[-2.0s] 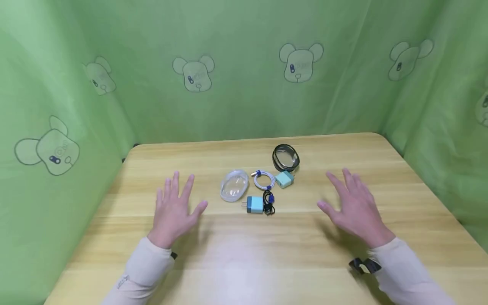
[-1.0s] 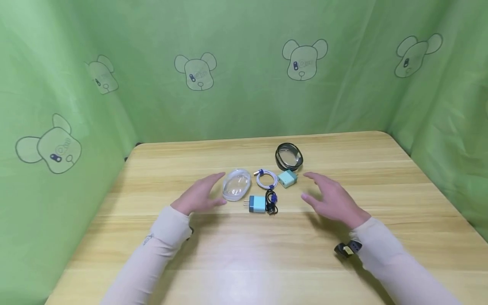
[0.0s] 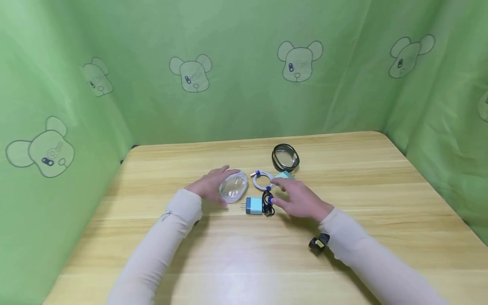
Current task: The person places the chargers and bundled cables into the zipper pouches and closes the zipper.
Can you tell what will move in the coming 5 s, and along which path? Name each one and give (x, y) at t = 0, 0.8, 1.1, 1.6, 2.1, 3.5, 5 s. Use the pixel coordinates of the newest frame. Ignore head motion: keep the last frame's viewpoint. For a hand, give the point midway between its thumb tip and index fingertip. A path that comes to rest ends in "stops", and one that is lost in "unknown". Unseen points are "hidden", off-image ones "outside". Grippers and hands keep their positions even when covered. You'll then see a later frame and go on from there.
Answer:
clear zipper pouch with white trim: (233, 186) (235, 188) (235, 189) (236, 188) (235, 186) (221, 153) (223, 156)
two-tone blue charger: (254, 206) (254, 206) (254, 206) (254, 205) (253, 205) (258, 197) (266, 190)
left hand: (245, 188) (247, 187) (249, 187) (250, 184) (249, 180) (223, 145) (229, 148)
right hand: (282, 189) (266, 198) (263, 201) (263, 204) (263, 204) (267, 193) (275, 189)

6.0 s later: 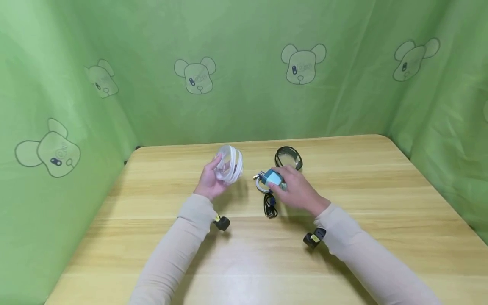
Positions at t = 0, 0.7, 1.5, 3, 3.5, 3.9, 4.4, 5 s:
clear zipper pouch with white trim: (228, 164) (228, 162) (230, 161) (237, 164) (238, 165) (240, 165) (242, 165) (244, 166)
two-tone blue charger: (273, 179) (275, 176) (276, 172) (274, 166) (271, 164) (268, 164) (266, 161) (264, 161)
right hand: (282, 175) (283, 171) (283, 171) (286, 166) (284, 164) (281, 163) (279, 162) (277, 161)

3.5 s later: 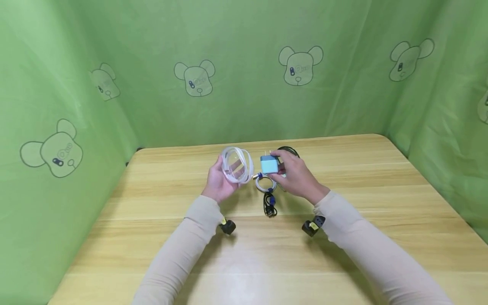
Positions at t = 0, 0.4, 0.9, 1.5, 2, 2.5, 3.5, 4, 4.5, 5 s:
clear zipper pouch with white trim: (237, 165) (239, 165) (240, 166) (243, 166) (244, 166) (244, 166) (246, 167) stops
two-tone blue charger: (269, 164) (266, 164) (264, 161) (262, 161) (261, 162) (260, 163) (258, 165) (257, 166) stops
left hand: (239, 152) (241, 152) (241, 152) (243, 153) (245, 153) (246, 153) (248, 153) (250, 153) stops
right hand: (282, 164) (279, 163) (277, 162) (275, 161) (274, 162) (273, 163) (270, 165) stops

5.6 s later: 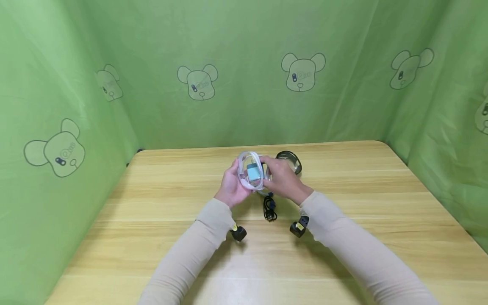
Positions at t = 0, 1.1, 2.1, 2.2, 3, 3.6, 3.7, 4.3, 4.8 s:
two-tone blue charger: (254, 172) (253, 173) (249, 174) (249, 174) (248, 174) (246, 172) stops
right hand: (269, 170) (269, 170) (271, 167) (272, 167) (280, 168) (285, 172) (284, 174) (282, 186) (280, 195)

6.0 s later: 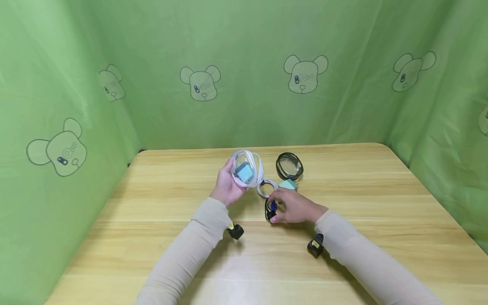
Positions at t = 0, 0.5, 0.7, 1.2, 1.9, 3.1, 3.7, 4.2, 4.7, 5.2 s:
bundled black cable: (271, 209) (271, 209) (271, 209) (272, 210) (272, 209) (273, 206) (273, 205) (273, 203) (273, 201) (273, 198)
right hand: (281, 211) (282, 213) (282, 213) (282, 214) (282, 214) (283, 211) (283, 210) (283, 207) (284, 205) (284, 202)

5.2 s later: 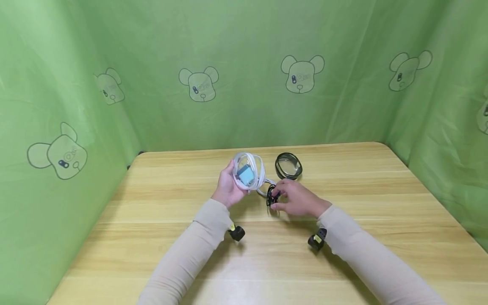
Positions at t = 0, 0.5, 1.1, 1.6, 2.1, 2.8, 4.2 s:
bundled black cable: (272, 197) (272, 194) (272, 191) (271, 187) (272, 185) (272, 180) (271, 173)
right hand: (283, 201) (283, 199) (283, 195) (282, 192) (283, 189) (283, 185) (283, 179)

